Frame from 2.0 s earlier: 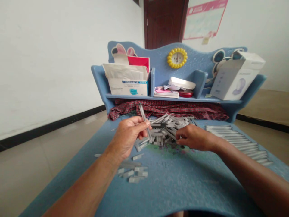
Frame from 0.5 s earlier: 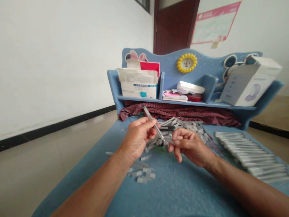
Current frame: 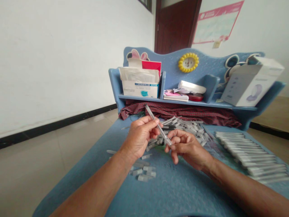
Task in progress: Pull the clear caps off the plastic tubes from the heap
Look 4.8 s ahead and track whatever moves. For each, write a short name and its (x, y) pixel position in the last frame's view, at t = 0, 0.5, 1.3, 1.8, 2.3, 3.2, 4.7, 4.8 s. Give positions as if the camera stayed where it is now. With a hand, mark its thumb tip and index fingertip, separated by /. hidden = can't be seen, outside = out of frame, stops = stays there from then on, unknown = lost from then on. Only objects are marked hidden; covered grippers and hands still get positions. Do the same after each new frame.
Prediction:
translucent plastic pen tube: (158, 125) (160, 126) (161, 126) (162, 129) (166, 138) (287, 186) hidden hidden
clear pen cap: (169, 142) (168, 141) (169, 140) (170, 146) (163, 157) hidden hidden hidden
left hand: (161, 121)/(161, 124) (165, 125)/(164, 128) (167, 127)/(166, 130) (167, 126)/(165, 131) unknown
right hand: (171, 148)/(169, 140) (169, 145)/(168, 142) (169, 143)/(171, 153) (173, 137)/(171, 147) (170, 148)/(165, 146) outside/(283, 187) (227, 177)/(227, 175) (216, 171)/(215, 172)

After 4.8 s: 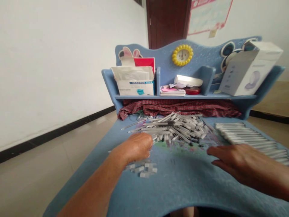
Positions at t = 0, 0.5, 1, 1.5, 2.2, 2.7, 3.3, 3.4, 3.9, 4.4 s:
translucent plastic pen tube: hidden hidden hidden (149, 118) (146, 116) (139, 115) (136, 116) (135, 116) (144, 119) (144, 110)
left hand: (145, 153)/(146, 157) (147, 152)/(146, 156) (150, 144)/(148, 146) (158, 121)/(158, 124) (151, 118)/(151, 119) (144, 115)/(144, 117) (141, 115)/(140, 117) (140, 115)/(139, 117) (150, 119)/(149, 121) (140, 112)/(141, 112)
right hand: (216, 162)/(215, 163) (180, 136)/(179, 135) (171, 133)/(172, 134) (166, 126)/(168, 130) (175, 125)/(176, 124) (175, 123)/(177, 125) (173, 124)/(175, 126) (173, 123)/(176, 126) (175, 123)/(176, 126) (182, 132)/(186, 135)

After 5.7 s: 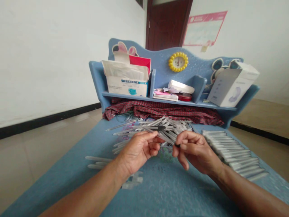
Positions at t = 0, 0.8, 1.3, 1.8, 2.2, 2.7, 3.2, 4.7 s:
right hand: (180, 147)/(178, 146) (176, 148)/(175, 144) (173, 146)/(173, 149) (171, 147)/(172, 152) (172, 150)/(171, 153) (172, 147)/(172, 149) (173, 145)/(172, 150) (173, 144)/(172, 154)

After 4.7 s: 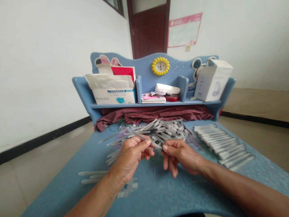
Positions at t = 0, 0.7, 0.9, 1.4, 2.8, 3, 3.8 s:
translucent plastic pen tube: (147, 140) (132, 133) (133, 134) (135, 137) (143, 144) (144, 144) (148, 156)
clear pen cap: hidden hidden hidden hidden (157, 132) (158, 133) (157, 149)
left hand: (152, 141)/(151, 142) (140, 136)/(139, 136) (140, 137)/(141, 137) (138, 141)/(139, 146) (145, 152)/(140, 155) unknown
right hand: (162, 147)/(163, 156) (162, 164)/(165, 168) (151, 180)/(153, 183) (136, 191)/(137, 187) (160, 136)/(159, 139) (161, 137)/(160, 139) (164, 149)/(164, 152)

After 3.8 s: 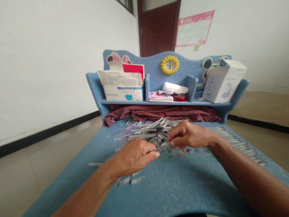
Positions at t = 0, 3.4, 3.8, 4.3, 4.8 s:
left hand: (158, 155)/(148, 164) (132, 160)/(132, 164) (131, 161)/(134, 164) (132, 163)/(133, 168) (135, 161)/(135, 167)
right hand: (172, 146)/(172, 149) (199, 134)/(199, 136) (161, 150)/(161, 151) (162, 142)/(162, 143) (162, 136)/(163, 137)

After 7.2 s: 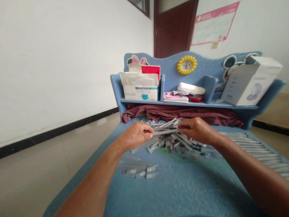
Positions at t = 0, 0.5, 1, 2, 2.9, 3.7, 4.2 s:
translucent plastic pen tube: (156, 134) (159, 135) (158, 124) (159, 134) (148, 139) (152, 139) (156, 139)
left hand: (153, 136)/(154, 136) (155, 138)/(156, 140) (153, 119)/(149, 126) (159, 135)/(158, 139) (155, 133)/(155, 133) (158, 138)/(157, 139) (161, 141)/(160, 142)
right hand: (181, 131)/(179, 134) (184, 133)/(181, 135) (178, 129)/(181, 131) (175, 133)/(177, 136) (170, 136)/(169, 138) (190, 125)/(187, 126) (185, 126)/(185, 129)

